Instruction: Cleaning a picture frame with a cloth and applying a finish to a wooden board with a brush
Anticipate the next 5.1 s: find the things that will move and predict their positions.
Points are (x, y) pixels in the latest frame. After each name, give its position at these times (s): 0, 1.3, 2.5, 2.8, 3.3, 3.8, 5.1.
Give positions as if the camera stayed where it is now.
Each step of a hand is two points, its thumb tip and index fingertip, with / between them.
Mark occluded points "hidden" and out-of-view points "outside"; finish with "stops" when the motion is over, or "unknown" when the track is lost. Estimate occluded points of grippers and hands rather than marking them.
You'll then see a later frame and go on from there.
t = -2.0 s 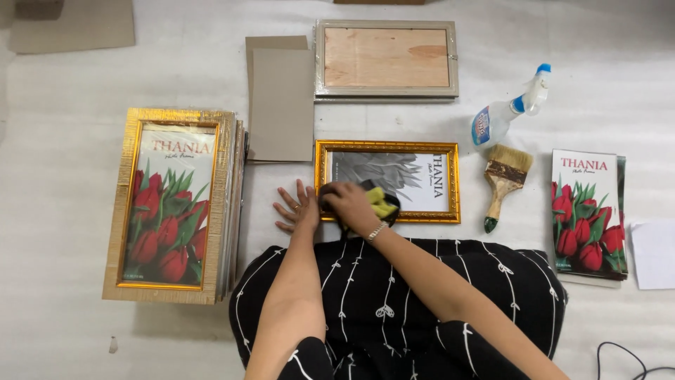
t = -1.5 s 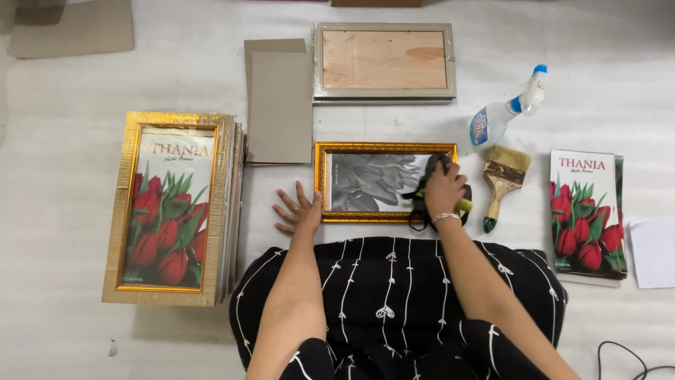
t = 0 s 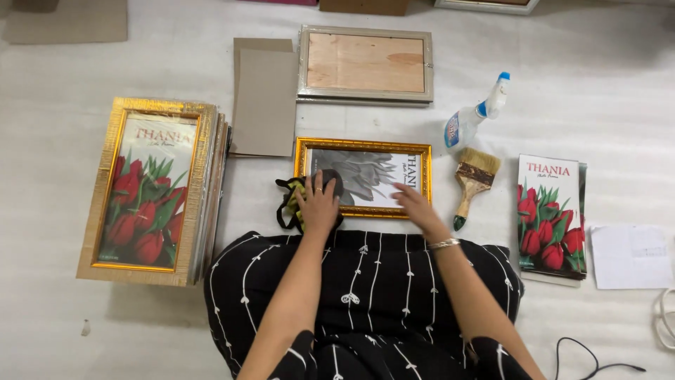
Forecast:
black and yellow cloth: (308, 198) (324, 204) (331, 194) (398, 191) (382, 214) (368, 188) (319, 181)
left hand: (337, 199)/(333, 181) (331, 189)/(327, 174) (342, 174)/(334, 154) (418, 184)/(425, 164) (407, 216)/(412, 213) (386, 185)/(398, 172) (338, 174)/(343, 156)
right hand: (396, 197)/(393, 183) (425, 202)/(428, 181) stops

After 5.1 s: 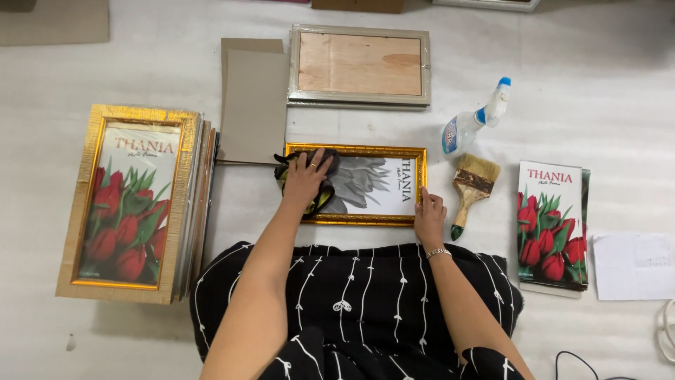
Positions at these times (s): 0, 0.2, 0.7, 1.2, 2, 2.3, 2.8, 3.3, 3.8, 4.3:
black and yellow cloth: (306, 183) (304, 208) (305, 189) (303, 220) (331, 186) (357, 207) (369, 186) (380, 190) (378, 208) (318, 221)
left hand: (326, 175)/(331, 157) (319, 198)/(323, 181) (313, 175)/(308, 156) (309, 204)/(309, 187) (354, 178)/(361, 163) (380, 206)/(390, 193) (387, 178)/(396, 162) (398, 184)/(406, 171) (399, 205)/(409, 197) (329, 216)/(341, 212)

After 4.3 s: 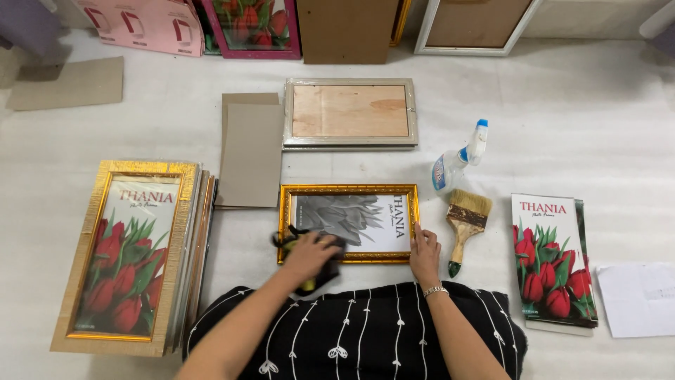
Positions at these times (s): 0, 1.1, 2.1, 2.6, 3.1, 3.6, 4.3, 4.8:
black and yellow cloth: (313, 260) (315, 250) (310, 236) (383, 232) (309, 227) (385, 226) (377, 242) (366, 248)
left hand: (324, 255)/(336, 250) (332, 243)/(341, 228) (314, 221)/(309, 204) (403, 222)/(406, 204) (311, 209)/(300, 196) (400, 211)/(401, 201) (397, 235)/(407, 230) (387, 248)/(393, 234)

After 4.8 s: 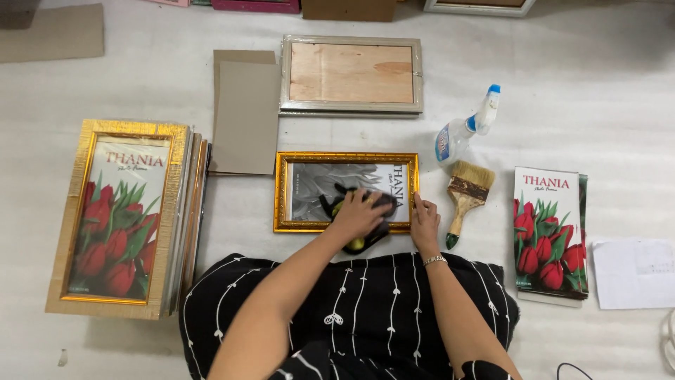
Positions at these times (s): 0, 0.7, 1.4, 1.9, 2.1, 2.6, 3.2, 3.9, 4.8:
black and yellow cloth: (361, 218) (338, 215) (319, 211) (309, 190) (308, 208) (304, 195) (300, 213) (287, 202) (381, 192)
left hand: (382, 218)/(389, 205) (357, 211)/(367, 199) (337, 203)/(348, 188) (322, 178)/(330, 163) (318, 197)/(324, 180) (310, 174)/(307, 159) (300, 189)/(298, 181) (291, 185)/(289, 168) (396, 185)/(399, 155)

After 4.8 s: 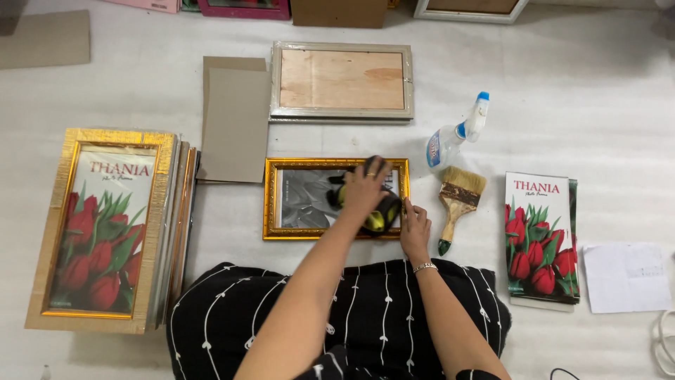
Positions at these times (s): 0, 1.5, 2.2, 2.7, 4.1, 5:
black and yellow cloth: (370, 199) (289, 220) (341, 227) (301, 226) (358, 214) (330, 198)
left hand: (385, 192)/(388, 162) (296, 217)/(298, 195) (358, 233)/(368, 216) (317, 230)/(328, 220) (380, 214)/(385, 197) (343, 190)/(338, 174)
right hand: (407, 219)/(405, 199) (404, 213)/(404, 195) (404, 213)/(408, 195) (416, 203)/(420, 190) (422, 201)/(428, 194) (413, 204)/(424, 192)

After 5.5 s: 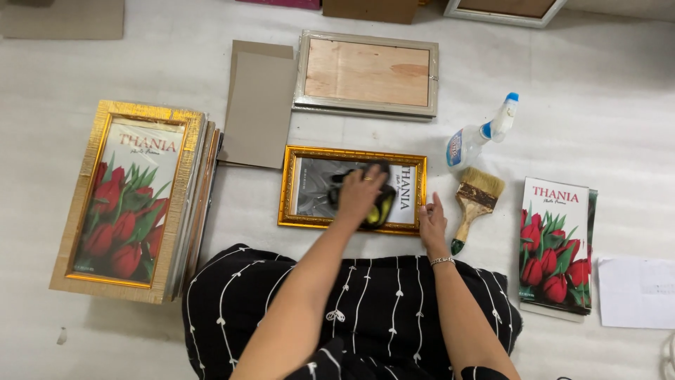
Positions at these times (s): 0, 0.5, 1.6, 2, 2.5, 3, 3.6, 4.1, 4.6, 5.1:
black and yellow cloth: (366, 196) (304, 180) (404, 206) (384, 235) (279, 223) (295, 183) (296, 196) (399, 204) (320, 190) (395, 198)
left hand: (378, 192)/(383, 175) (308, 166)/(296, 149) (421, 202)/(427, 190) (408, 233)/(415, 232) (291, 220)/(307, 219) (305, 167)/(296, 150) (308, 183)/(307, 167) (433, 200)/(423, 172) (331, 192)/(329, 170) (414, 202)/(408, 176)
right hand: (423, 206)/(434, 193) (415, 210)/(420, 193) (455, 201)/(446, 194) (417, 211)/(424, 197) (415, 213)/(425, 197) (417, 214)/(427, 198) (417, 214)/(426, 197) (429, 205)/(429, 197) (430, 205)/(427, 198) (438, 203)/(433, 196)

